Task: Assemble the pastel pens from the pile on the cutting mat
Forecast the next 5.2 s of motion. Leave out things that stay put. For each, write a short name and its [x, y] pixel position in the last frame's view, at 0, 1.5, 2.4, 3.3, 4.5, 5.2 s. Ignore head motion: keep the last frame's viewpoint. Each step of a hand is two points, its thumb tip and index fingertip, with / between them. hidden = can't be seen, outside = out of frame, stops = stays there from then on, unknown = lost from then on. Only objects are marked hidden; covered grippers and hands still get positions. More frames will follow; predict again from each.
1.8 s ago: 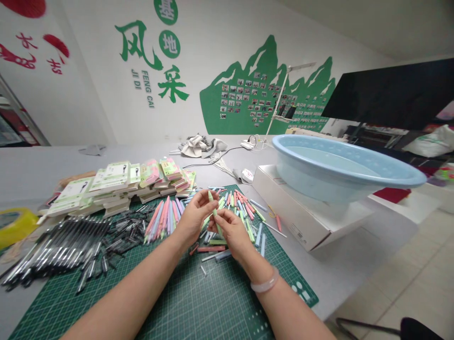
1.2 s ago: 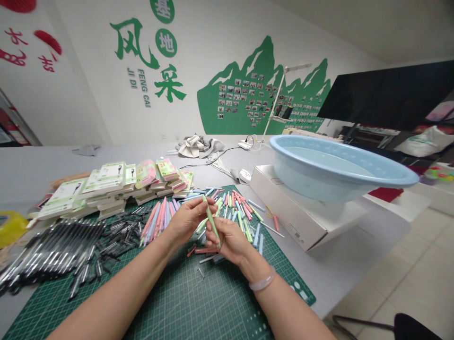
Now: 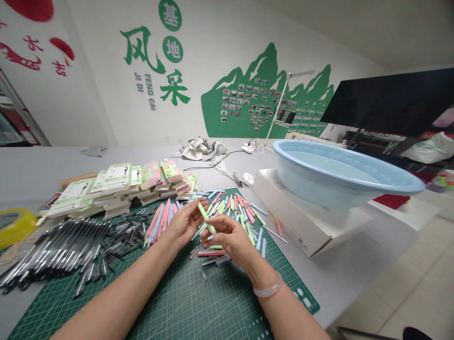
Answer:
pastel green pen: [206, 218] hidden [163, 221] stops
left hand: [198, 202]/[202, 199] [195, 207]/[197, 208] [216, 219]/[211, 222] [213, 222]/[211, 223] [216, 225]/[218, 227] [220, 225]/[220, 227]
right hand: [213, 237]/[209, 223] [240, 208]/[240, 206] [241, 209]/[241, 207] [223, 228]/[226, 233] [241, 208]/[241, 209] [240, 214]/[241, 212]

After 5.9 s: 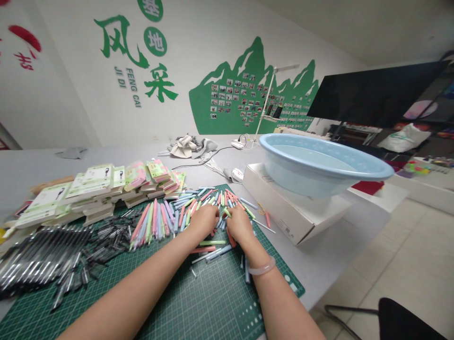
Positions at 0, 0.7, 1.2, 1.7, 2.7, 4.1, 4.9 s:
pastel green pen barrel: [227, 212] [226, 209] [223, 207] [223, 209] [213, 217] [211, 217] [214, 210]
left hand: [216, 218]/[218, 219] [215, 216]/[215, 215] [203, 216]/[202, 215] [202, 217]/[202, 217] [202, 211]/[202, 213] [197, 214]/[199, 211] [188, 205]/[189, 207]
right hand: [231, 219]/[223, 217] [221, 214]/[219, 212] [215, 211]/[215, 212] [214, 212]/[213, 213] [202, 222]/[204, 224] [210, 213]/[207, 210] [213, 211]/[213, 208]

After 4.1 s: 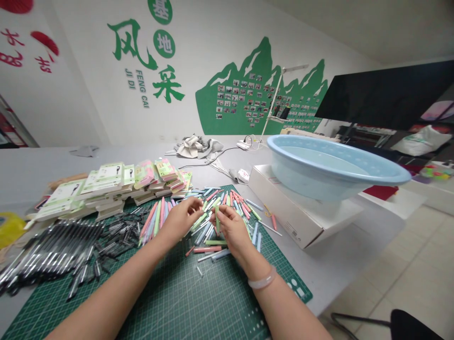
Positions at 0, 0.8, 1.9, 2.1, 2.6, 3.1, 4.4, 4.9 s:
pastel green pen barrel: [218, 217] [221, 210] [234, 213] [239, 208] [241, 207] [239, 209] [226, 217] [229, 216]
left hand: [204, 214]/[206, 211] [196, 205]/[197, 206] [221, 184]/[227, 172] [219, 209]/[221, 210] [219, 216]/[221, 219] [219, 219]/[221, 216] [223, 196]/[222, 191] [202, 208]/[200, 209]
right hand: [218, 213]/[214, 210] [220, 212]/[220, 209] [234, 201]/[230, 208] [241, 198]/[236, 203] [244, 196]/[240, 202] [242, 197]/[235, 203] [225, 206]/[221, 214] [229, 204]/[224, 211]

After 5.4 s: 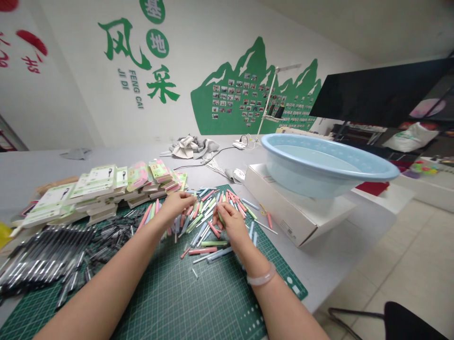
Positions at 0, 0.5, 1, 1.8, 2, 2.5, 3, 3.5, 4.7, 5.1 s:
pastel green pen barrel: [220, 216] [214, 220] [214, 221] [209, 223] [207, 223] [209, 223] [209, 223] [210, 228] [205, 212] [206, 212]
pastel green pen cap: hidden [195, 188] [205, 200] [200, 202] [200, 200] [204, 199] [204, 199] [204, 204] [192, 201] [192, 200]
left hand: [197, 199]/[195, 205] [195, 185]/[194, 186] [206, 196]/[203, 197] [204, 206]/[206, 205] [205, 207]/[206, 200] [209, 205]/[208, 194] [208, 205]/[209, 194] [206, 204]/[209, 200] [190, 199]/[192, 195] [190, 199]/[193, 196]
right hand: [220, 206]/[216, 215] [213, 210]/[210, 220] [213, 211]/[209, 219] [209, 214]/[204, 222] [207, 215]/[202, 222] [210, 213]/[204, 219] [210, 212]/[204, 220] [206, 220]/[208, 221] [214, 217]/[204, 206] [215, 217]/[204, 206]

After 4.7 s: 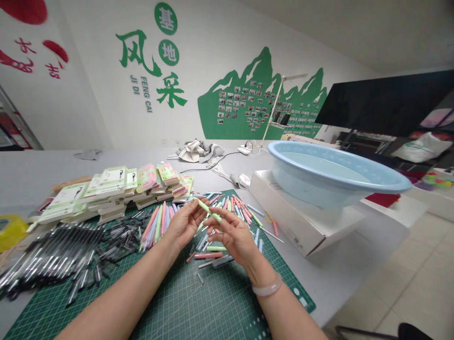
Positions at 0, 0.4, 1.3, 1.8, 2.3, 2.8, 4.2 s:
pastel green pen barrel: [216, 216] [216, 217] [215, 216] [163, 217] [161, 233] [171, 221] [171, 221]
pastel green pen cap: [203, 205] [202, 205] [202, 204] [167, 202] [166, 208] stops
left hand: [198, 202]/[200, 199] [198, 203]/[201, 200] [197, 202]/[200, 200] [169, 210]/[164, 209] [170, 213]/[164, 211] [199, 229]/[198, 228] [214, 217]/[216, 218]
right hand: [223, 222]/[213, 211] [224, 222]/[213, 210] [225, 222]/[213, 209] [223, 216]/[220, 212] [229, 214]/[228, 210] [235, 212]/[233, 208] [249, 204]/[244, 205]

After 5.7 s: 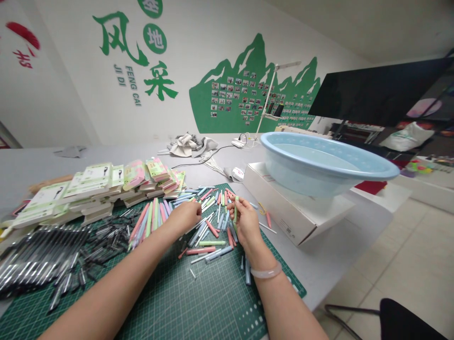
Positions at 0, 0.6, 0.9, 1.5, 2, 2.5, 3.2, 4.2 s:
pastel green pen barrel: [236, 211] [243, 207] [242, 208] [241, 208] [241, 208] [241, 208] [217, 213] [206, 221]
thin pen refill: hidden hidden hidden hidden hidden hidden [201, 212] [196, 222]
left hand: [198, 217]/[199, 218] [214, 210]/[218, 211] [225, 207]/[230, 208] [216, 209]/[224, 210] [219, 206]/[224, 208] unknown
right hand: [234, 200]/[233, 200] [241, 199]/[240, 199] [241, 199]/[241, 199] [240, 199]/[239, 200] [239, 200]/[239, 200] [238, 200]/[237, 202] [209, 215]/[208, 214] [200, 226]/[199, 226]

